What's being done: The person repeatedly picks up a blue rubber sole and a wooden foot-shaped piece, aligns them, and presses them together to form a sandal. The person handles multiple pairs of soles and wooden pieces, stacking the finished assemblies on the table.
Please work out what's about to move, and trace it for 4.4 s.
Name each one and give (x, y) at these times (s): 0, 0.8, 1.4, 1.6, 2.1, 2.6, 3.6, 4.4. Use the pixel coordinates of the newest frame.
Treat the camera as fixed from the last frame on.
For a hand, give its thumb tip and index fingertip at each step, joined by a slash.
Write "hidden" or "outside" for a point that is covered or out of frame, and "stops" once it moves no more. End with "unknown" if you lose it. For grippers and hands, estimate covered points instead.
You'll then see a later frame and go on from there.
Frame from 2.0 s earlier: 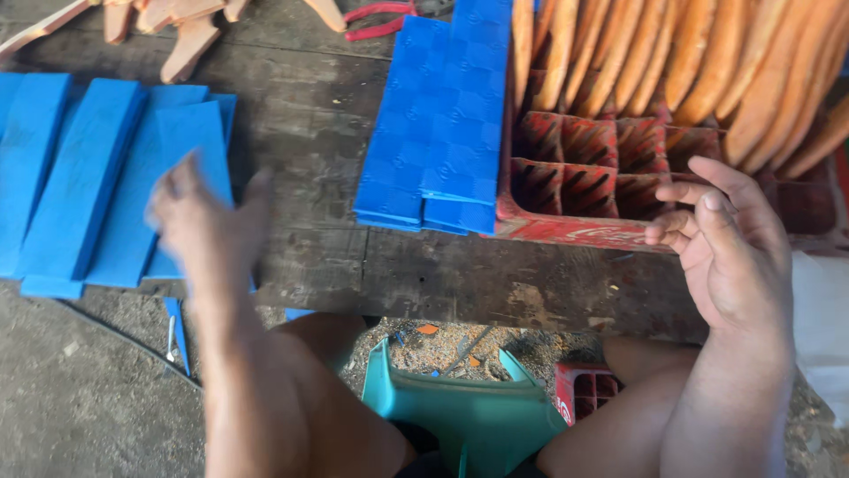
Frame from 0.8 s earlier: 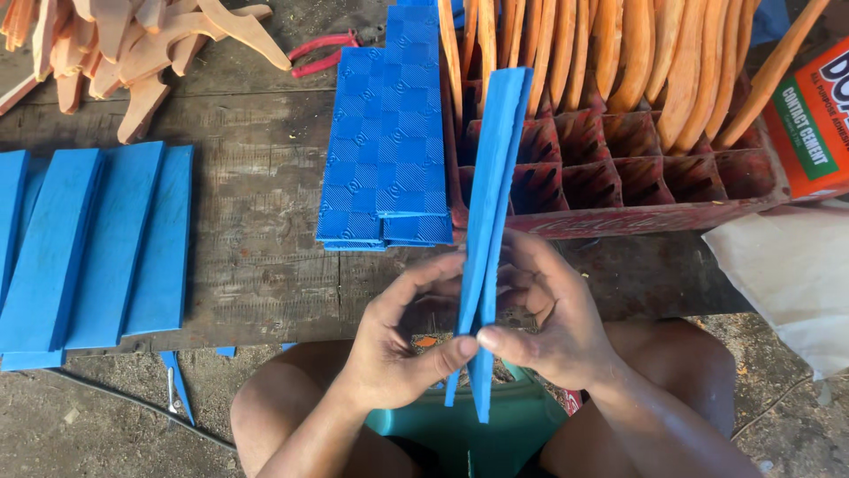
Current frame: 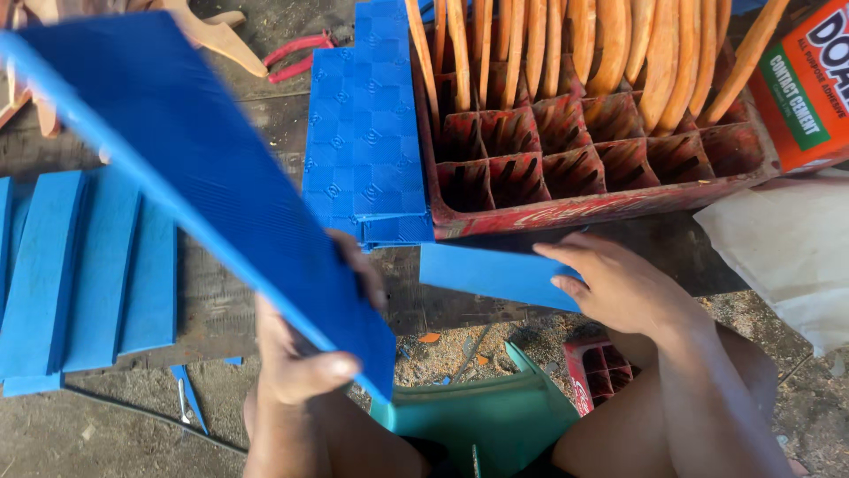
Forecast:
blue rubber sole strip: (219, 199) (411, 221) (412, 220) (431, 225) (491, 192) (471, 217) (481, 216) (478, 214)
blue rubber sole strip: (511, 276) (550, 271) stops
curved orange wooden piece: (661, 64) (661, 64) (712, 25) outside (573, 172) (512, 206) (498, 208) (492, 207)
left hand: (357, 358)/(331, 230) (415, 263)/(446, 223) (373, 237)/(463, 227) (379, 232)/(460, 212) (454, 224)/(497, 187) (453, 236)/(471, 197) stops
right hand: (564, 284)/(547, 247) (517, 253)/(520, 226) (710, 54)/(728, 59) outside (570, 193)/(592, 158) (501, 225)/(531, 176) (492, 226)/(518, 180) (487, 227)/(513, 181)

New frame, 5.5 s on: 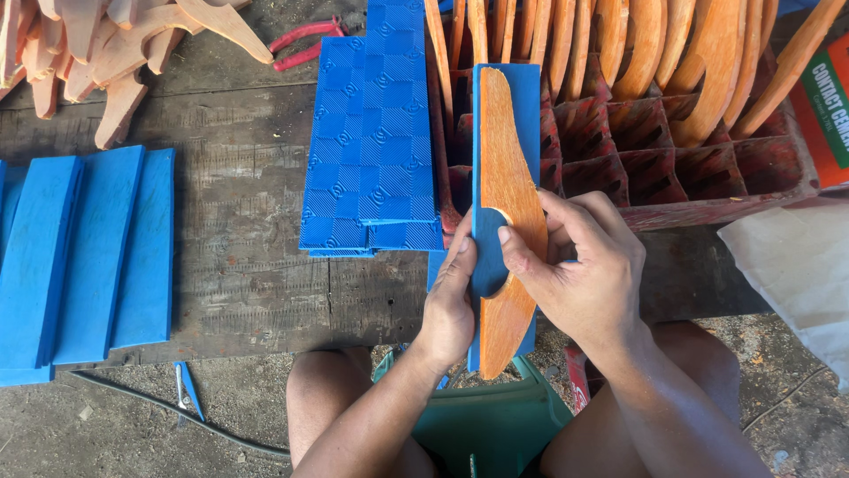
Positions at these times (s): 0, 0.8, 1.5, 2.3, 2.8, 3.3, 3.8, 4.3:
blue rubber sole strip: (496, 223) (495, 220) (506, 228) (640, 242) (612, 192) (650, 164) (662, 202) (655, 215)
curved orange wooden piece: (515, 219) (513, 214) (519, 222) (633, 236) (599, 183) (653, 161) (669, 207) (661, 216)
left hand: (463, 241)/(487, 202) (462, 241)/(486, 202) (494, 301)/(509, 216) (540, 335)/(552, 302) (518, 283)/(539, 274) (522, 293)/(535, 277) (527, 310)/(542, 281) (519, 302)/(530, 277)
right hand: (505, 233)/(533, 188) (503, 233)/(532, 188) (516, 244)/(548, 184) (692, 162)/(694, 134) (602, 212)/(591, 192) (656, 189)/(635, 159) (719, 156)/(708, 127) (775, 154)/(733, 124)

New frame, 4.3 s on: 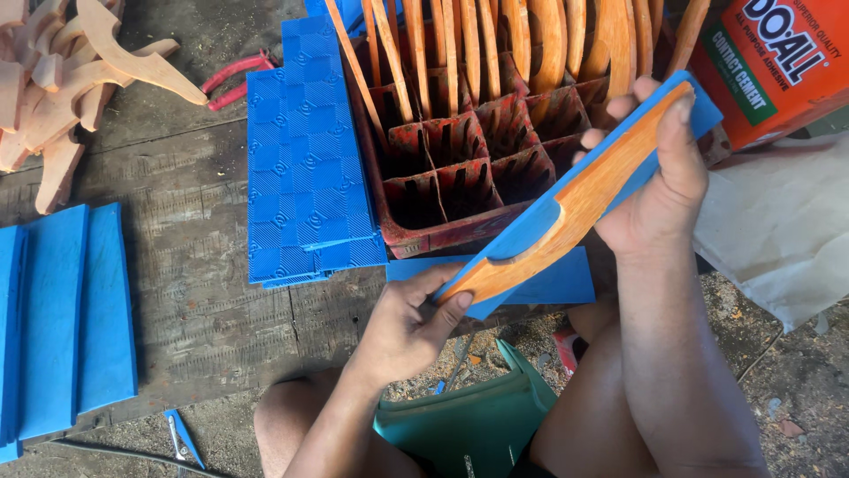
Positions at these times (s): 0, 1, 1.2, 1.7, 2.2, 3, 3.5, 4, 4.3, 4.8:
blue rubber sole strip: (581, 197) (414, 224) (321, 211) (346, 231) (422, 239) (438, 240) stops
blue rubber sole strip: (494, 281) (494, 281) (477, 278) (579, 216) (488, 207) (465, 245) stops
curved orange wooden piece: (586, 197) (417, 233) (317, 220) (358, 221) (436, 238) (449, 239) stops
left hand: (472, 299)/(481, 273) (348, 299)/(462, 256) (244, 276)/(397, 260) (330, 270)/(407, 241) (435, 300)/(423, 221) (443, 306)/(431, 223) (445, 309)/(430, 224) (446, 305)/(430, 221) stops
right hand: (673, 123)/(635, 100) (481, 292)/(481, 252) (501, 316)/(491, 253) (589, 263)/(572, 210) (475, 265)/(495, 171) (464, 282)/(464, 201) (464, 282)/(463, 204) (460, 283)/(461, 204) (462, 282)/(459, 206) (455, 273)/(456, 202)

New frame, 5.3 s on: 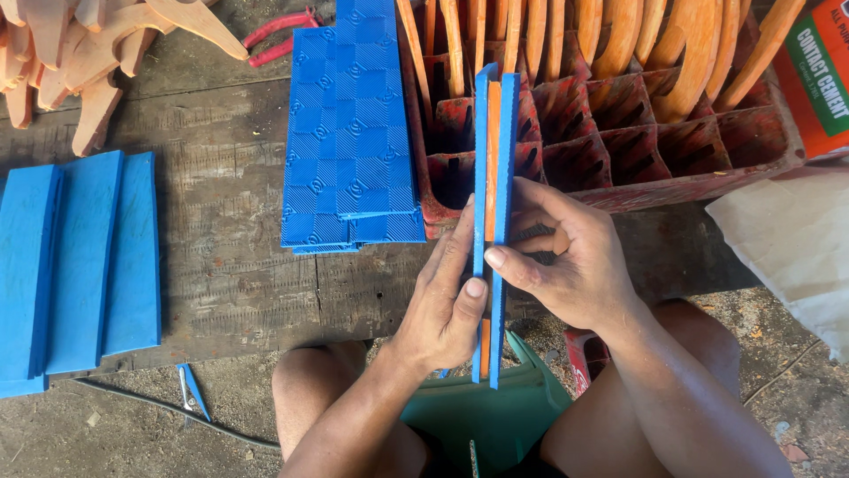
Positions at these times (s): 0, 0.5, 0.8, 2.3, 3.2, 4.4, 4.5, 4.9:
blue rubber sole strip: (480, 226) (467, 227) (506, 242) (504, 292) (489, 305) (587, 153) (607, 154) (652, 137)
blue rubber sole strip: (503, 228) (494, 227) (536, 250) (524, 294) (509, 305) (622, 164) (637, 171) (668, 156)
curved orange wooden piece: (491, 223) (476, 217) (518, 236) (515, 293) (499, 312) (599, 156) (617, 161) (659, 146)
left hand: (481, 280)/(468, 200) (514, 316)/(473, 200) (513, 345)/(511, 224) (470, 262)/(527, 311) (457, 266)/(510, 269) (520, 293)/(508, 268) (518, 290)/(504, 257) (514, 289)/(500, 247)
right hand: (490, 252)/(497, 183) (477, 260)/(496, 184) (533, 242)/(523, 167) (583, 172)/(502, 184) (552, 207)/(477, 218) (646, 169)/(609, 148) (657, 184)/(617, 154) (697, 164)/(645, 135)

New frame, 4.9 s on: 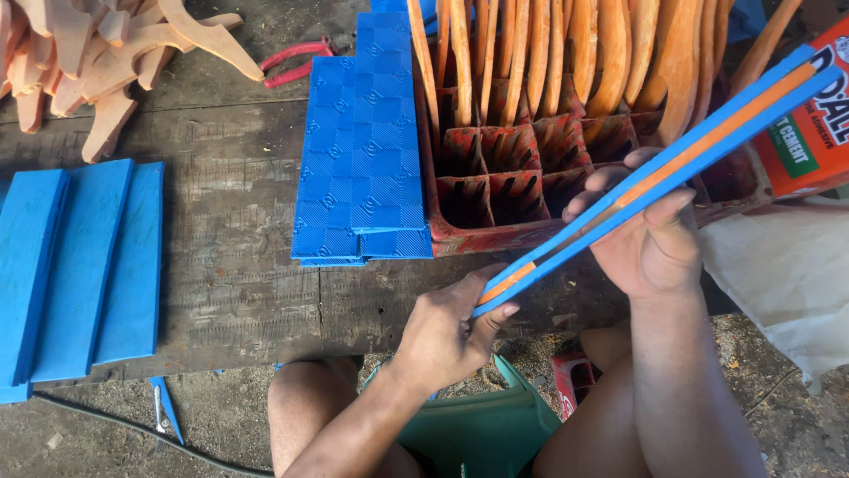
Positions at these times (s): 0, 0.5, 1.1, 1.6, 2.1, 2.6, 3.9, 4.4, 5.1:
blue rubber sole strip: (643, 173) (545, 174) hidden hidden hidden hidden hidden hidden hidden
blue rubber sole strip: (657, 190) (566, 192) (332, 152) (332, 149) stops
blue rubber sole strip: (82, 270) (82, 270) (82, 270) (82, 270) (82, 270) (88, 244) (256, 260) (271, 277) (271, 277)
blue rubber sole strip: hidden hidden hidden hidden hidden (93, 269) (93, 269) (113, 230) (26, 257)
curved orange wooden piece: (681, 60) (681, 60) (681, 60) (681, 60) (683, 85) (679, 69) (673, 65) (676, 68) (669, 92)
left hand: (516, 307)/(503, 268) (465, 300)/(449, 251) (303, 195)/(288, 178) (321, 187)/(290, 168) (243, 218)/(230, 211) (135, 305)/(60, 295) (253, 315)/(232, 318) (126, 286)/(112, 299) (43, 312)/(79, 306)
right hand: (683, 198)/(636, 171) (621, 216)/(561, 178) (636, 169)/(593, 167) (664, 163)/(636, 169) (687, 124)/(704, 111) (675, 108)/(693, 103) (688, 114)/(697, 107) (684, 111)/(687, 102) (690, 108)/(685, 111)

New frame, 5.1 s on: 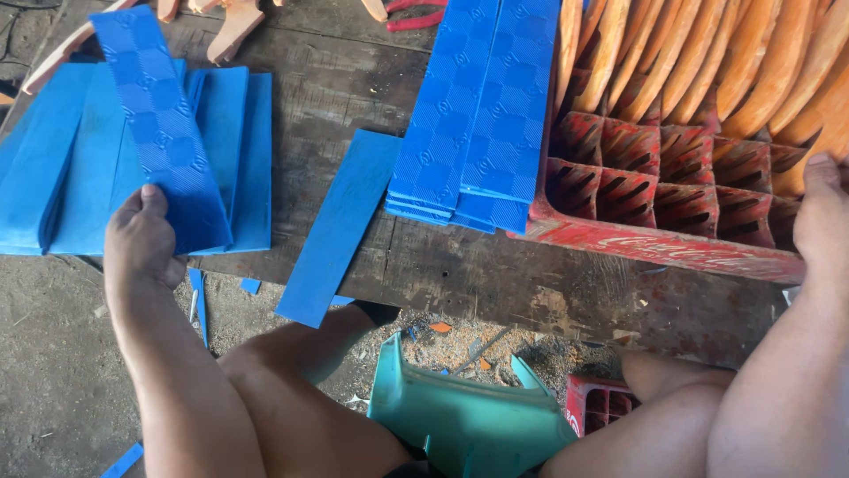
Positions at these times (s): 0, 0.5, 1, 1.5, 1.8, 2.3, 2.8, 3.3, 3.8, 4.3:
blue rubber sole strip: (162, 130) (434, 270) (697, 301) (682, 236) (622, 243) (624, 244) (620, 242) (628, 236) (627, 232) (688, 269)
curved orange wooden piece: (823, 133) (836, 119) outside (691, 235) (616, 251) (607, 256) (604, 256) (600, 251) (593, 250) (627, 290)
left hand: (146, 188)/(174, 192) (363, 322)/(352, 260) (570, 362)/(557, 332) (513, 243)/(580, 247) (524, 253)/(558, 229) (537, 250)/(572, 229) (538, 248)/(574, 227) (519, 245)/(572, 227) (515, 244)/(570, 222) (553, 282)/(624, 269)
right hand: (824, 159)/(814, 161) (814, 170)/(829, 165) outside (668, 254)/(716, 213) (595, 270)/(641, 224) (585, 272)/(629, 224) (581, 271)/(626, 224) (578, 269)/(625, 221) (571, 266)/(618, 220) (642, 247)/(656, 209)

